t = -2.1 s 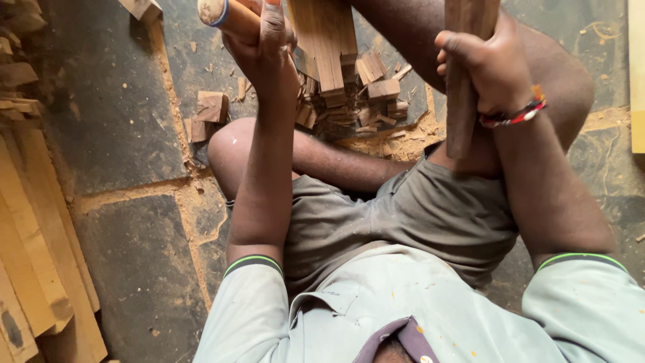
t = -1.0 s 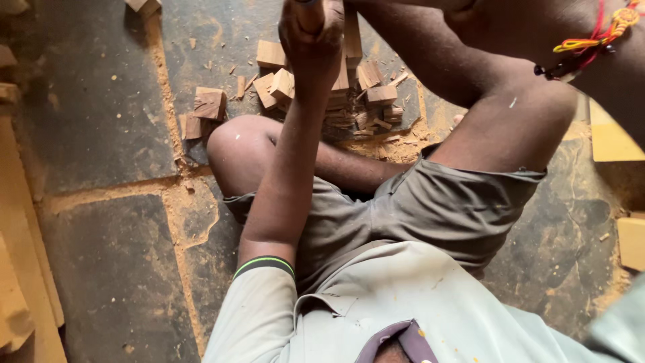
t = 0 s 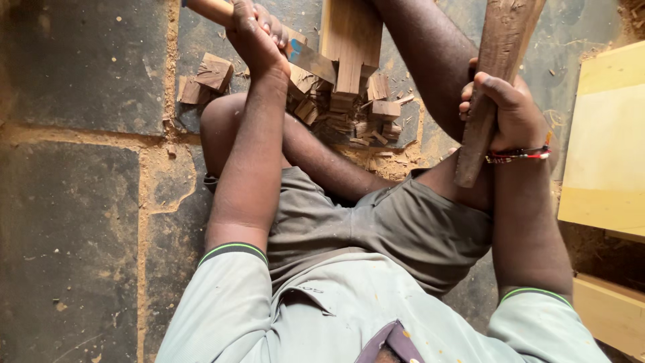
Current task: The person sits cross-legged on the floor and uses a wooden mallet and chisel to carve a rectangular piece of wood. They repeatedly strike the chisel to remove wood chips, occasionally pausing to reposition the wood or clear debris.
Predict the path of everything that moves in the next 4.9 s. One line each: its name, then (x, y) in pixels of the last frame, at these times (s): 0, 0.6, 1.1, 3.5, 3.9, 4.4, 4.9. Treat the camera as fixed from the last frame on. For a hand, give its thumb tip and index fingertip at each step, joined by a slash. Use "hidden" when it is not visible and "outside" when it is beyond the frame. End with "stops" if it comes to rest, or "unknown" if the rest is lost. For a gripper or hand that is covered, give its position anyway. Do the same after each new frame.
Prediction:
wooden-handled chisel: (264, 33) (297, 16) (334, 31) (338, 36) (311, 45) (280, 41) (309, 38)
dark wooden club mallet: (498, 66) (507, 59) (506, 69) (491, 35) (487, 64) (486, 61) (494, 59)
left hand: outside/(255, 21) outside/(315, 13) (365, 13)/(356, 16) (369, 31)/(357, 33) (327, 24)/(323, 26) (285, 6)/(287, 9) unknown
right hand: (486, 77)/(478, 65) (496, 72)/(483, 64) (496, 73)/(485, 63) (465, 63)/(495, 18) (468, 58)/(469, 50) (468, 65)/(465, 57) (476, 64)/(473, 54)

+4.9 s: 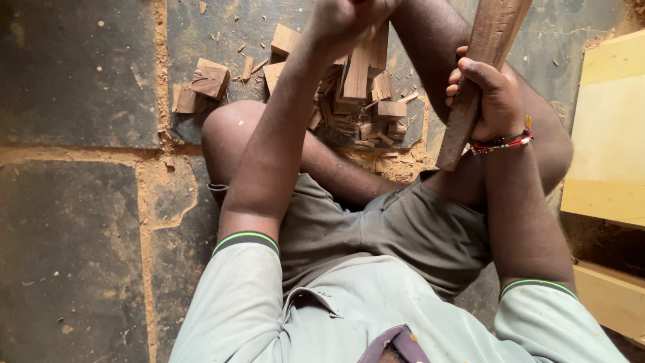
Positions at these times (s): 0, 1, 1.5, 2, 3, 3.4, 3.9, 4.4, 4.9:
wooden-handled chisel: (301, 30) (374, 25) (374, 19) (375, 22) (364, 30) (357, 25) (266, 42) (226, 15) (305, 24)
dark wooden club mallet: (485, 55) (482, 46) (483, 47) (499, 36) (577, 25) outside (519, 32) (494, 27) (484, 26)
right hand: (468, 61)/(463, 51) (468, 62)/(461, 52) (467, 64)/(459, 53) (463, 71)/(476, 46) (547, 11)/outside (522, 34)/outside (511, 36)/(493, 39) (479, 35)/(465, 37) (471, 32)/(458, 33)

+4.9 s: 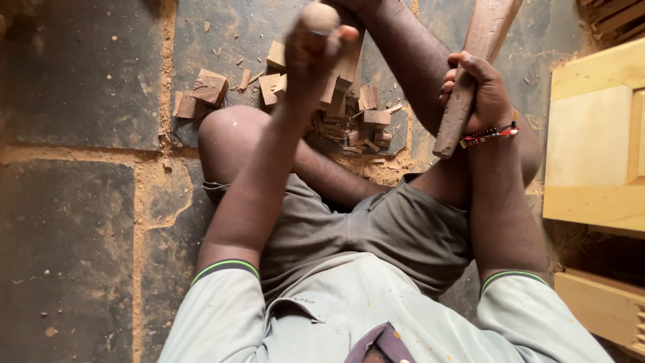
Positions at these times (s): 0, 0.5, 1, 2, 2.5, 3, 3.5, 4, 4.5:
wooden-handled chisel: (316, 45) (322, 31) (321, 36) (313, 17) (318, 22) (353, 83) (359, 82) (374, 68) (372, 62)
dark wooden club mallet: (478, 50) (473, 32) (478, 28) outside outside (417, 37) (510, 83) (629, 72) (577, 76)
left hand: (344, 34)/(334, 27) outside/(339, 10) (352, 3)/(334, 18) outside/(326, 2) outside (385, 66)/(372, 67) (388, 69)/(370, 63) (407, 59)/(384, 27) (401, 48)/(383, 26)
right hand: (467, 56)/(454, 56) (458, 46)/(449, 49) (463, 45)/(453, 46) outside outside outside (533, 78)/(517, 76) outside/(639, 62) (575, 55)/(585, 59)

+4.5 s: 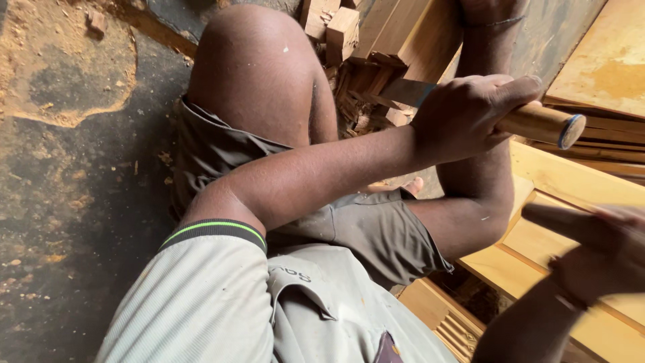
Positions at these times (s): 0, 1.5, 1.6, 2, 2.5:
wooden-handled chisel: (476, 109) hidden hidden (503, 48) (510, 66)
dark wooden club mallet: (605, 232) (523, 131) (518, 130) (511, 113) (504, 118)
right hand: (624, 225)/(610, 219) (500, 143)/(489, 133) (498, 137)/(487, 129) (496, 116)/(485, 116) (494, 117)/(482, 116)

